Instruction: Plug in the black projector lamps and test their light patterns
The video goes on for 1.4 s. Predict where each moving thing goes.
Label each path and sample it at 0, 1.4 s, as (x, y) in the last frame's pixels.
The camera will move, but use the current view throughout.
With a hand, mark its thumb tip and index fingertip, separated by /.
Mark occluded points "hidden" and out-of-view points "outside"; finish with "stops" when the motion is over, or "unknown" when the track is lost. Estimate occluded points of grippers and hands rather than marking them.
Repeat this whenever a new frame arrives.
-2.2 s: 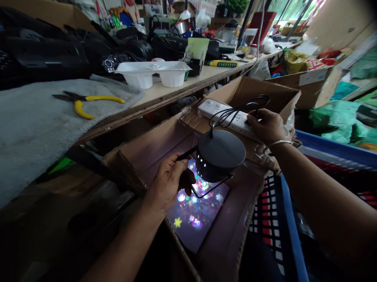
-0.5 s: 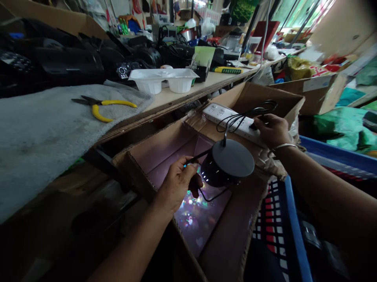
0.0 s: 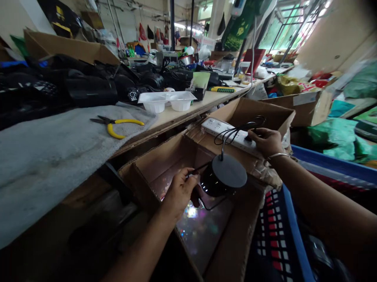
left hand: (199, 175)/(199, 174) (205, 184)/(200, 177)
right hand: (246, 132)/(247, 133) (271, 195)/(266, 181)

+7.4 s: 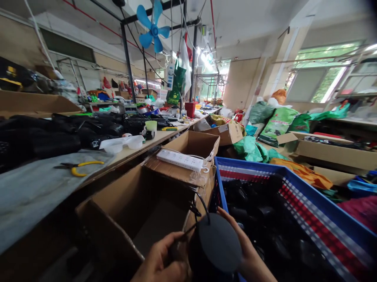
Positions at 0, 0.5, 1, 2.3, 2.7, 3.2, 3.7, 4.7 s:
black projector lamp with cord: (213, 249) (209, 232) (161, 194) (166, 176) stops
right hand: (220, 237)/(218, 210) (202, 190)/(202, 182) (197, 147)/(199, 150) (183, 155)/(184, 157) stops

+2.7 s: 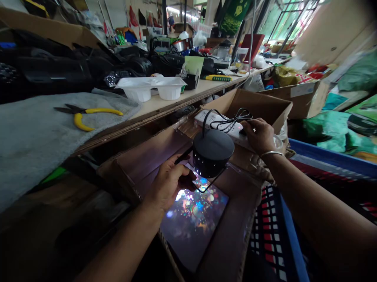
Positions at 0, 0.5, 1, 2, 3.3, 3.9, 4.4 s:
black projector lamp with cord: (212, 154) (214, 153) (217, 153) (217, 156) (219, 156) stops

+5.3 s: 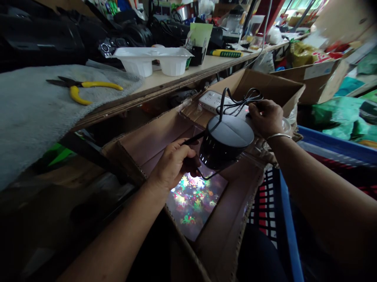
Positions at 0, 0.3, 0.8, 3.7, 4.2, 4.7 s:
black projector lamp with cord: hidden hidden hidden hidden (328, 238) outside
left hand: (195, 155)/(198, 146) (195, 154)/(198, 146) (204, 148)/(201, 139) unknown
right hand: (250, 107)/(250, 108) (250, 107)/(249, 110) (300, 61)/(283, 69) unknown

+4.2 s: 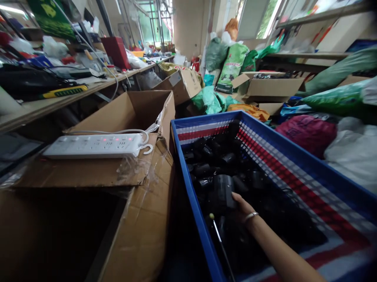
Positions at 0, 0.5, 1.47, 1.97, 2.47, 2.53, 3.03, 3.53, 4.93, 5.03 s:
black projector lamp with cord: (223, 194) outside outside hidden outside outside (10, 228) (18, 205) (26, 215) (26, 214)

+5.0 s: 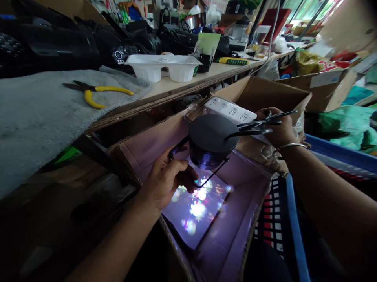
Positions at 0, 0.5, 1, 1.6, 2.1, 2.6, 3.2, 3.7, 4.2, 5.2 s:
black projector lamp with cord: (213, 141) (214, 142) (216, 143) (217, 144) (217, 144) (218, 144) stops

